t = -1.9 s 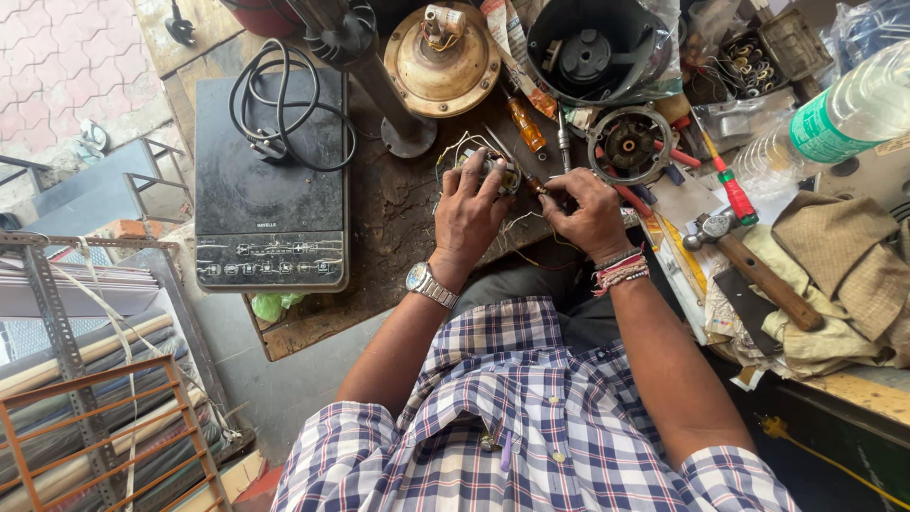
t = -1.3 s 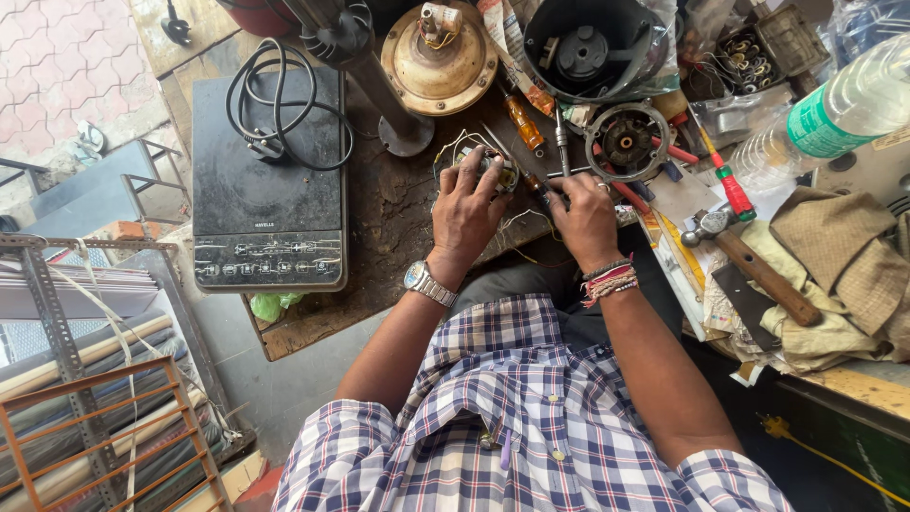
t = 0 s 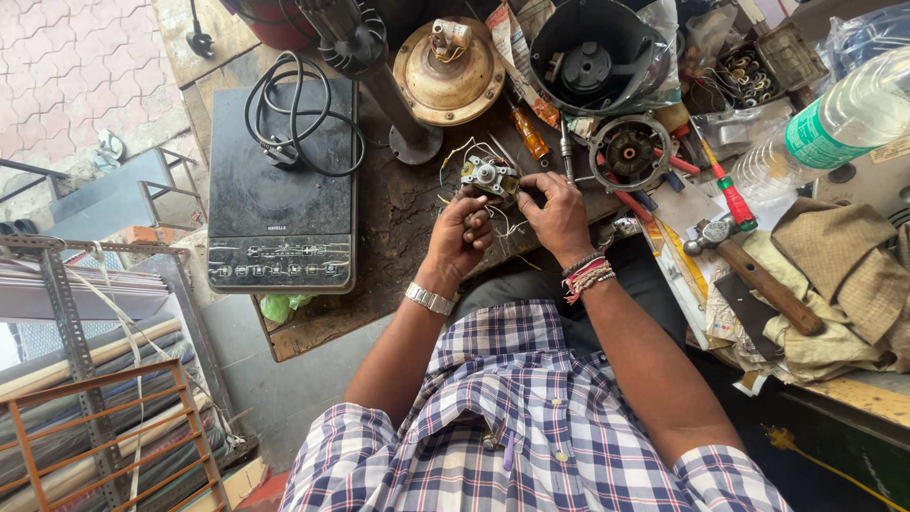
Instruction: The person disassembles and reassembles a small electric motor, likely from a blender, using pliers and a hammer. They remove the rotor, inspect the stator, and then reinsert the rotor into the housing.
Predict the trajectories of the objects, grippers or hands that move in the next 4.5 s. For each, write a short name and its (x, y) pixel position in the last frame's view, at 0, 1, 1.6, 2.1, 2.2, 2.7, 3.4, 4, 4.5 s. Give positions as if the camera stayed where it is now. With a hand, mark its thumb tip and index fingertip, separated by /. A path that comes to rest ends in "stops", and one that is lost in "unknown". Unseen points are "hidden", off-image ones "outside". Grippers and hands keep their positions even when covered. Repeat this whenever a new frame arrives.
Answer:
small metal motor end bracket with brush holders: (489, 175) (493, 168) (489, 171) (504, 175) (504, 175) (503, 136) (514, 165) (492, 171) (503, 169)
left hand: (480, 199)/(473, 191) (493, 204)/(498, 179) (492, 198)/(495, 189) (486, 175)/(513, 154) (491, 174)/(517, 156) (480, 147)/(486, 112) (499, 169)/(509, 151) (469, 166)/(480, 149) (485, 170)/(498, 154)
right hand: (519, 194)/(525, 185) (518, 192)/(525, 184) (516, 192)/(522, 184) (535, 191)/(537, 184) (538, 190)/(541, 183) (525, 172)/(541, 133) (525, 170)/(528, 160) (556, 156)/(556, 148) (515, 187)/(514, 170)

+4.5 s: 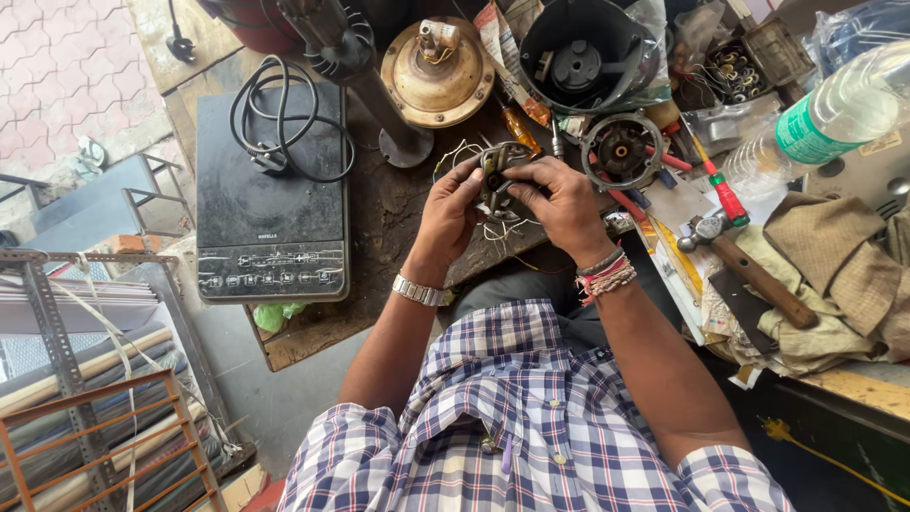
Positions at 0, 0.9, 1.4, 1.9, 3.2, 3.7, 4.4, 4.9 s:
small metal motor end bracket with brush holders: (496, 171) (512, 162) (516, 160) (517, 165) (496, 185) (491, 158) (496, 160) (502, 167)
left hand: (478, 172)/(490, 156) (496, 169)/(499, 144) (505, 167)/(505, 137) (512, 172)/(507, 142) (483, 167)/(499, 167) (466, 156)/(487, 160) (474, 158)/(485, 158) (475, 162)/(494, 164)
right hand: (508, 189)/(507, 172) (515, 183)/(517, 173) (520, 183)/(521, 173) (521, 181)/(526, 172) (563, 167)/(562, 157) (520, 196)/(522, 187) (514, 179)/(522, 163) (513, 174)/(520, 162)

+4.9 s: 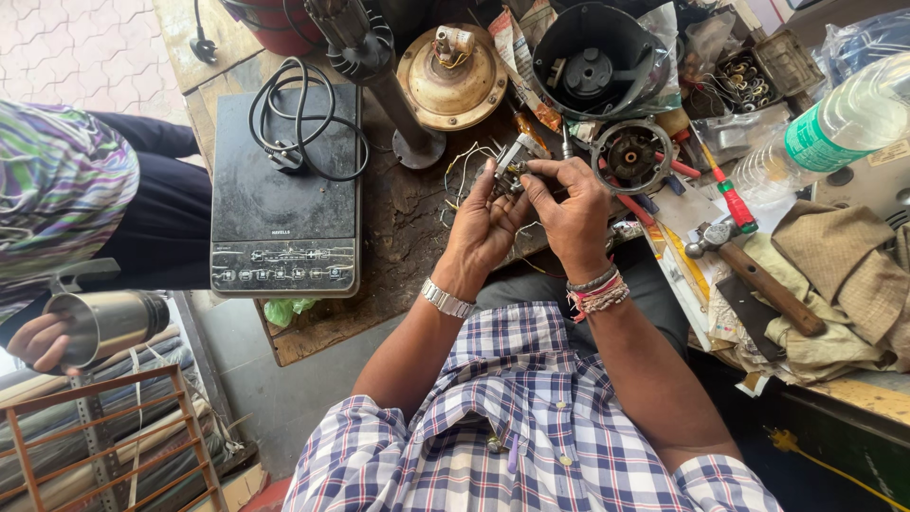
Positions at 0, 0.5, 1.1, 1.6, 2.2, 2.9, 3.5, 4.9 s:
small metal motor end bracket with brush holders: (513, 169) (513, 170) (501, 171) (477, 172) (485, 166) (475, 167) (467, 170) (488, 159)
round grey motor housing: (631, 156) (631, 156) (631, 156) (631, 156) (631, 156) (631, 156) (657, 137) (615, 69)
red-handled combination pliers: (648, 183) (648, 183) (648, 183) (648, 183) (648, 183) (648, 183) hidden (670, 168)
left hand: (487, 164)/(504, 167) (487, 167)/(504, 170) (488, 169)/(493, 171) (464, 173)/(457, 171) (450, 166)/(473, 164) (442, 165)/(465, 165) (436, 167)/(459, 165) (455, 153)/(476, 154)
right hand: (525, 177)/(532, 164) (524, 178)/(532, 165) (528, 180)/(532, 175) (525, 210)/(526, 202) (647, 214)/(666, 198) (640, 208)/(660, 188) (610, 164)/(697, 92) (715, 182)/(739, 184)

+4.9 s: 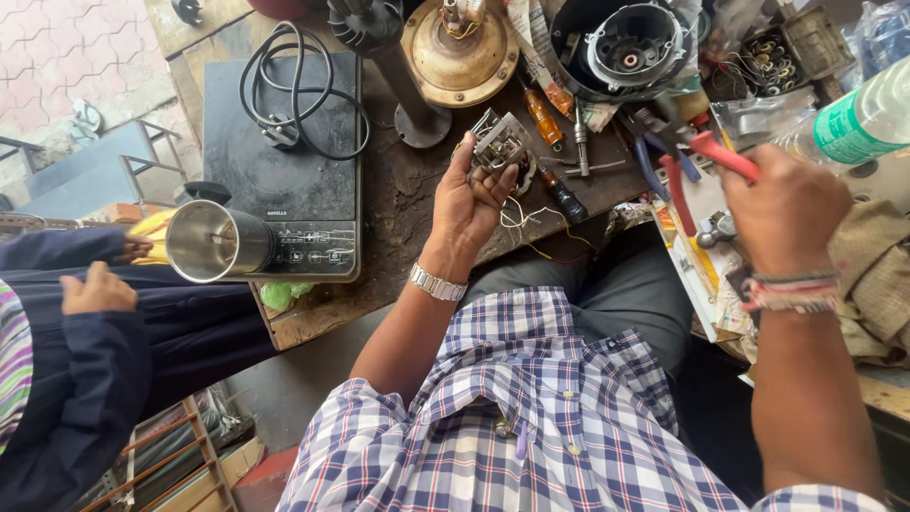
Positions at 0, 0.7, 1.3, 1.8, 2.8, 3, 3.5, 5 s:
small metal motor end bracket with brush holders: (499, 144) (501, 144) (494, 144) (502, 147) (497, 137) (507, 133) (518, 138) (500, 142)
red-handled combination pliers: (687, 159) (579, 228) (568, 207) (561, 231) (597, 226) (578, 243) (571, 241) (575, 211)
left hand: (465, 137)/(486, 138) (481, 141)/(488, 142) (493, 149)/(489, 142) (500, 156)/(500, 148) (493, 144)/(483, 123) (497, 147)/(500, 129) (501, 146)/(507, 139) (503, 142)/(471, 135)
right hand: (730, 175)/(755, 178) (573, 287)/(563, 257) (571, 265)/(578, 220) (575, 273)/(559, 266) (604, 278)/(583, 255) (617, 291)/(564, 275) (608, 282)/(558, 282) (565, 265)/(583, 223)

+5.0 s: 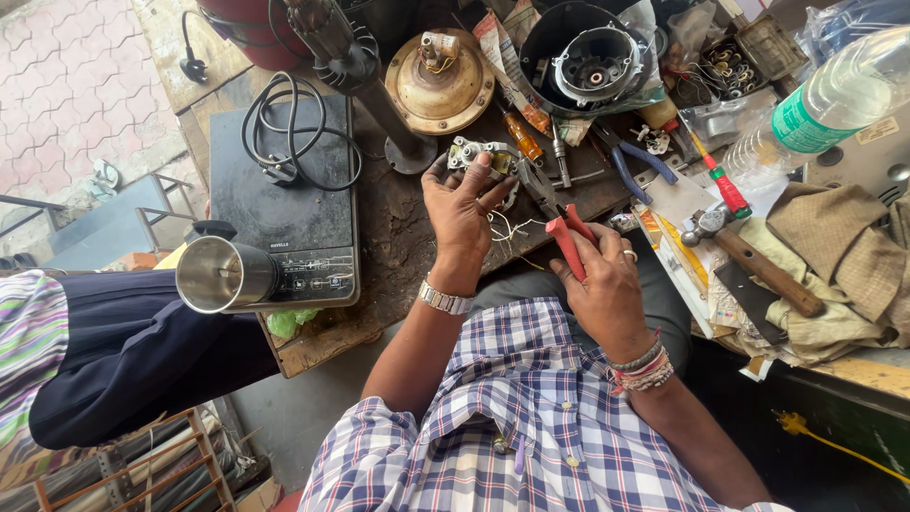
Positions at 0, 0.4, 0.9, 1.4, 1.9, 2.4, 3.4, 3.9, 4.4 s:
small metal motor end bracket with brush holders: (479, 158) (477, 157) (472, 159) (479, 162) (474, 157) (478, 156) (503, 143) (502, 148) (497, 151)
red-handled combination pliers: (556, 216) (553, 219) (573, 221) (550, 211) (548, 222) (547, 226) (557, 236) (575, 212) (582, 216)
left hand: (481, 157)/(453, 153) (489, 164)/(448, 150) (442, 154)/(451, 154) (461, 155)/(462, 158) (477, 164)/(444, 151) (488, 166)/(446, 150) (490, 157)/(472, 124) (505, 154)/(485, 133) (502, 157)/(469, 135)
right hand: (553, 269)/(566, 227) (552, 270)/(567, 246) (575, 273)/(579, 247) (561, 263)/(570, 223) (544, 270)/(552, 239) (539, 276)/(542, 259) (578, 290)/(563, 276) (579, 257)/(586, 240) (579, 261)/(581, 245)

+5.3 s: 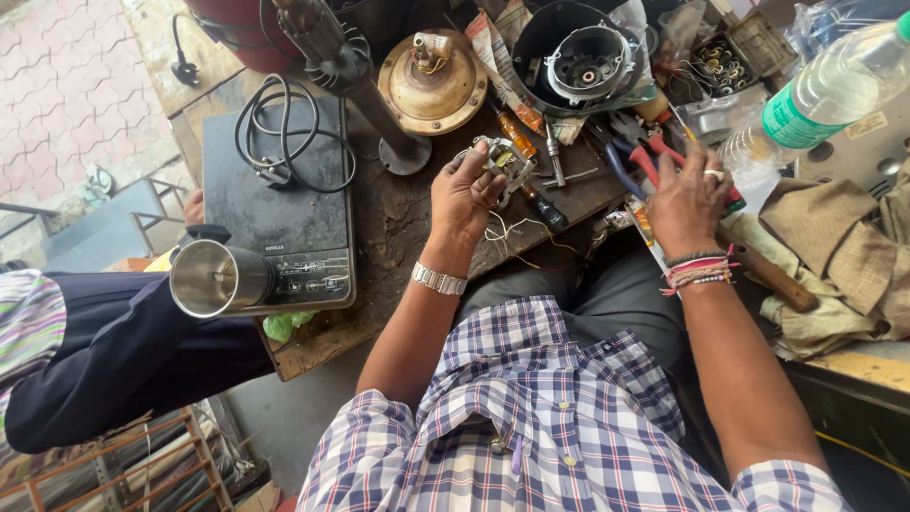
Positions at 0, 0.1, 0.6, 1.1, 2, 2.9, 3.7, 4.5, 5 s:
small metal motor end bracket with brush holders: (499, 161) (499, 161) (501, 154) (511, 156) (508, 155) (504, 154) (506, 159) (519, 161) (523, 179)
left hand: (478, 144)/(478, 148) (480, 143)/(475, 143) (494, 148)/(472, 139) (501, 148)/(479, 139) (513, 163)/(481, 134) (494, 150)/(470, 138) (503, 164)/(478, 139) (491, 160)/(514, 152) (499, 161)/(523, 168)
right hand: (646, 194)/(659, 155) (626, 183)/(636, 150) (534, 173)/(537, 159) (543, 174)/(544, 160) (552, 162)/(559, 154) (530, 189)/(539, 181) (549, 178)/(556, 174) (551, 169)/(552, 157) (543, 188)/(535, 169)

